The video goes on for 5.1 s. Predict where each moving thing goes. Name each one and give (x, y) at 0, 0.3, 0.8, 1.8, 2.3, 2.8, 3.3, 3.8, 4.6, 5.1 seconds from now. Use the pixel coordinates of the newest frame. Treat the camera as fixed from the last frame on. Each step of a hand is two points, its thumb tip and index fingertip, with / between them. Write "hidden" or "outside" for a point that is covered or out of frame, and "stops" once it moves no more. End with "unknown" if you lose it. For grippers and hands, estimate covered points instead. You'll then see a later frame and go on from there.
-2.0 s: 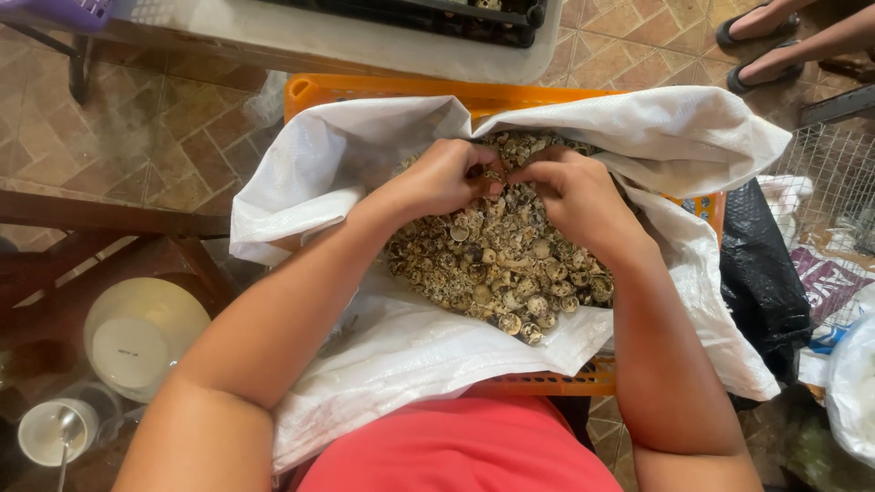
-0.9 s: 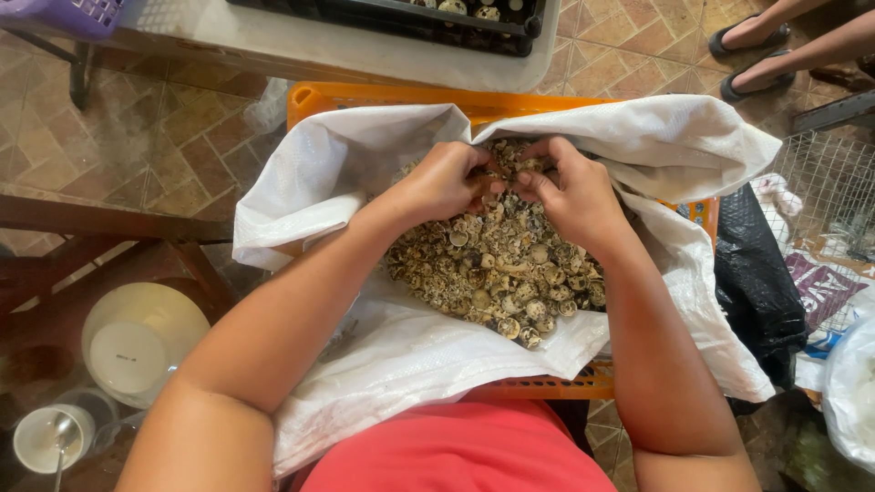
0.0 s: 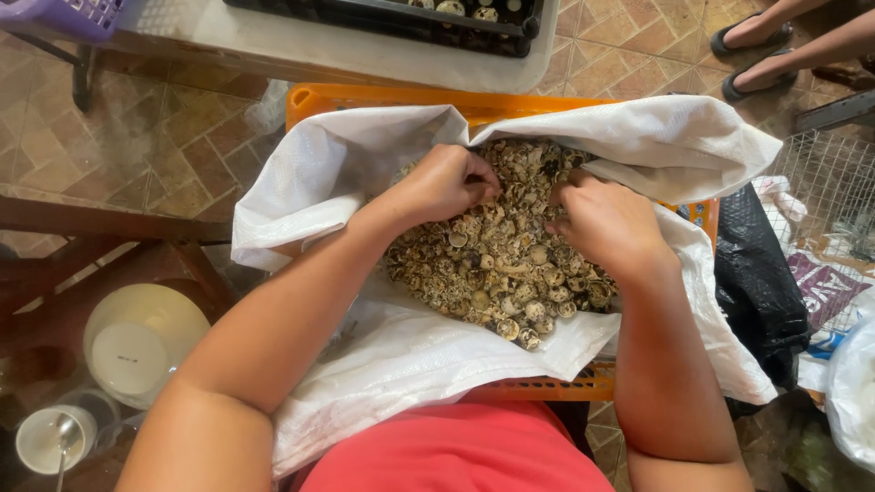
left hand: (495, 191)/(497, 194) (483, 196)/(497, 189) (505, 186)/(509, 189) (515, 181)/(517, 179) (510, 186)/(509, 186) (509, 186)/(500, 197) (495, 193)/(495, 190) (497, 190)/(493, 188) (506, 180)/(503, 187) (503, 179)/(502, 181)
right hand: (556, 226)/(560, 206) (553, 228)/(557, 208) (521, 187)/(520, 169) (512, 178)/(510, 185) (593, 179)/(587, 185) (568, 191)/(567, 170) (527, 193)/(521, 171) (518, 182)/(509, 171) (552, 215)/(563, 210) (551, 179)/(543, 174)

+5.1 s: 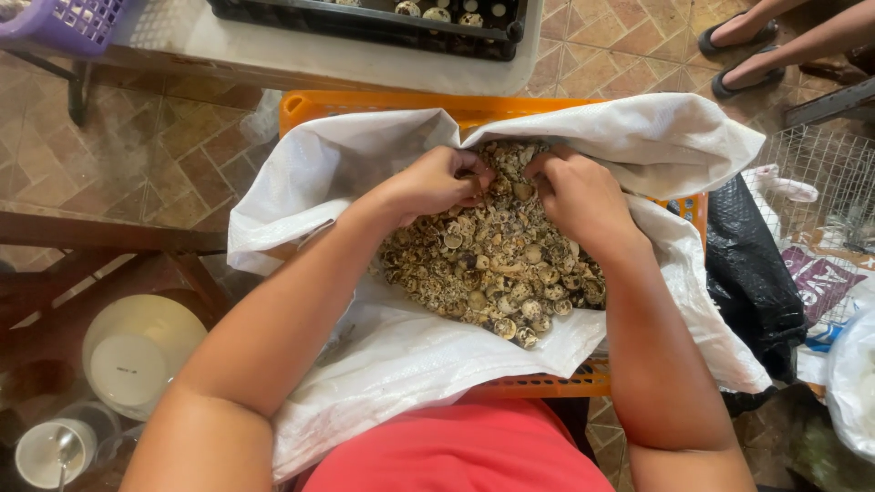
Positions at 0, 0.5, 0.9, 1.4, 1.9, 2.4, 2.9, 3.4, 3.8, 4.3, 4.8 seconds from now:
left hand: (495, 181)/(494, 183) (485, 188)/(491, 180) (495, 169)/(497, 178) (487, 195)/(491, 189) (486, 192)/(491, 189) (473, 191)/(475, 193) (478, 188)/(486, 183) (471, 191)/(485, 194) (477, 194)/(479, 186) (467, 188)/(466, 187) (464, 189)/(467, 187)
right hand: (542, 179)/(535, 175) (523, 197)/(520, 181) (515, 190)/(504, 165) (510, 177)/(510, 181) (522, 182)/(508, 169) (506, 177)/(522, 184) (510, 206)/(527, 210) (509, 192)/(505, 187) (489, 203)/(491, 180) (489, 201)/(494, 172) (480, 184)/(480, 172)

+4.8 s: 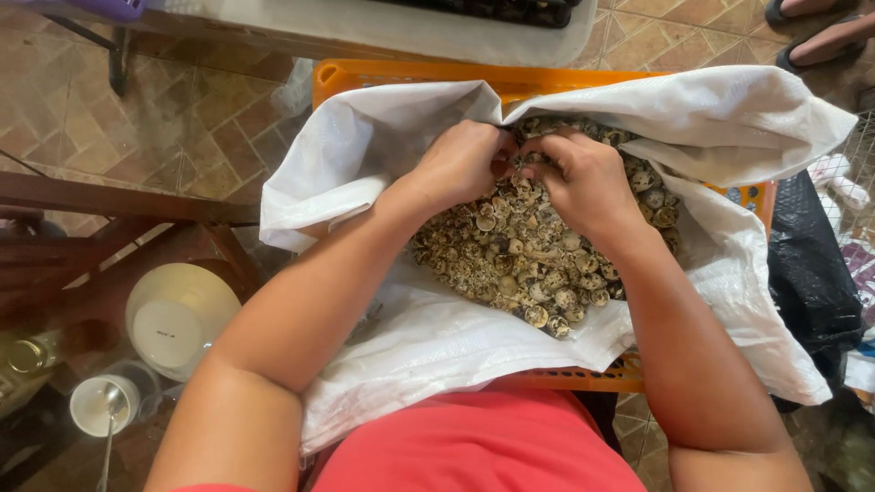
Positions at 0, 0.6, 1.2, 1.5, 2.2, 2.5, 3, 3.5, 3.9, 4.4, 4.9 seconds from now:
left hand: (503, 168)/(505, 166) (507, 169)/(506, 164) (486, 186)/(479, 187) (493, 176)/(491, 171) (494, 175)/(507, 179) (492, 181)/(508, 178) (513, 187)/(514, 188) (508, 173)/(507, 182) (494, 172)/(499, 180) (507, 175)/(514, 181) (504, 179)/(517, 170)
right hand: (521, 163)/(522, 149) (515, 158)/(535, 167) (548, 192)/(543, 172) (548, 167)/(551, 161) (513, 188)/(524, 159) (515, 188)/(523, 175) (518, 188)/(535, 183) (539, 235)/(545, 194) (554, 187)/(543, 182) (549, 179)/(537, 172) (538, 174)/(529, 166)

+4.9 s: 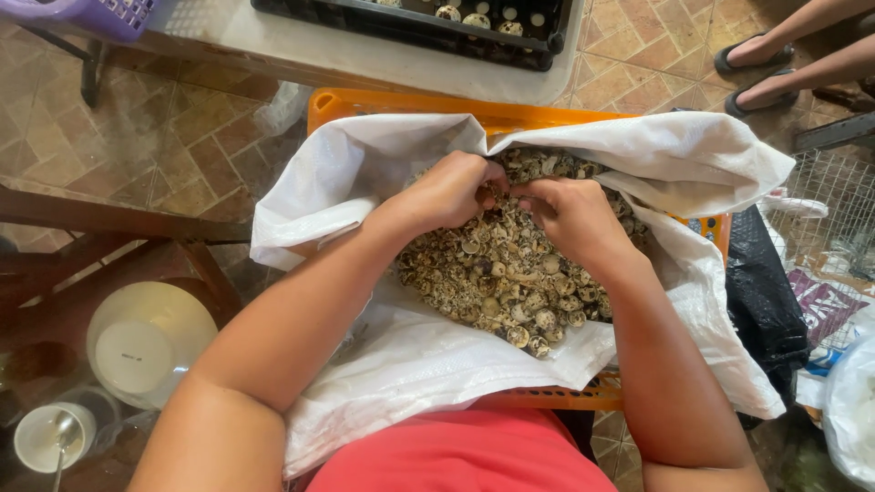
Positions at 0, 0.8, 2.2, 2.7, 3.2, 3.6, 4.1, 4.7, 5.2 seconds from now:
pile of speckled quail eggshells: (511, 256) (512, 255) (512, 255) (510, 256) (508, 258) (503, 256) (481, 252) (480, 252) (491, 253)
left hand: (490, 204)/(503, 197) (475, 198)/(485, 198) (490, 206)/(489, 186) (461, 210)/(453, 217) (452, 211)/(448, 220) (458, 221)/(449, 218) (448, 220)/(430, 220) (443, 228)/(417, 232) (453, 238)/(439, 227)
right hand: (522, 201)/(513, 193) (531, 196)/(527, 190) (511, 197)/(517, 161) (507, 214)/(505, 196) (507, 218)/(504, 204) (487, 215)/(489, 202) (471, 224)/(469, 207) (465, 191)/(464, 181) (484, 195)/(481, 176)

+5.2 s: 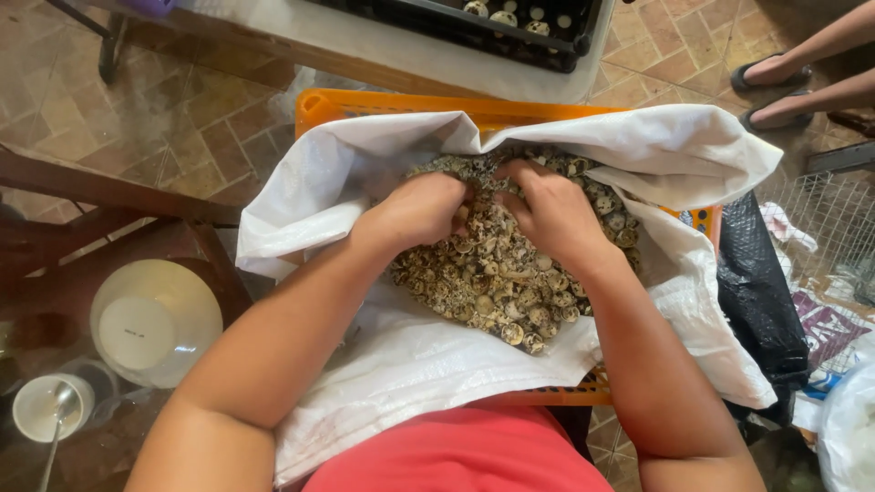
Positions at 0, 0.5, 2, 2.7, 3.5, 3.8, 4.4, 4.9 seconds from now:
left hand: (466, 235)/(453, 224) (473, 208)/(471, 213) (499, 195)/(501, 187) (474, 198)/(481, 192) (443, 197)/(454, 196) (451, 190)/(467, 175) (483, 201)/(498, 187) (495, 198)/(507, 187)
right hand: (500, 194)/(498, 175) (511, 189)/(507, 188) (510, 202)/(507, 189) (555, 191)/(562, 190) (559, 190)/(562, 193) (579, 186)/(578, 194) (555, 179)/(556, 162) (530, 193)/(535, 171)

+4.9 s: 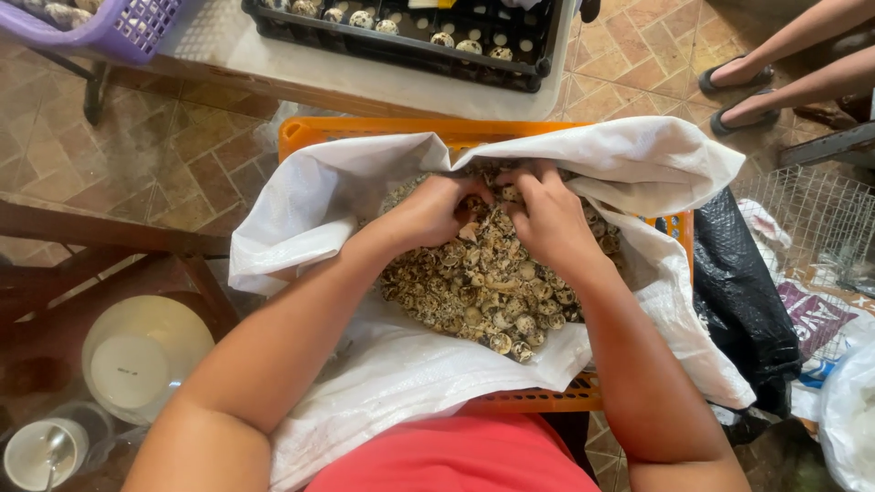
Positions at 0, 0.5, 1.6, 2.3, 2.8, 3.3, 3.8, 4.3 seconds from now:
left hand: (477, 215)/(487, 203) (478, 205)/(479, 199) (474, 199)/(479, 207) (486, 215)/(492, 198) (477, 199)/(477, 194) (474, 206)/(487, 209) (477, 213)/(489, 209) (455, 226)/(463, 210)
right hand: (508, 208)/(512, 187) (498, 204)/(497, 190) (508, 175)/(500, 185) (495, 201)/(496, 173) (495, 196)/(492, 189) (505, 188)/(495, 185) (495, 189)/(495, 189) (496, 221)/(490, 208)

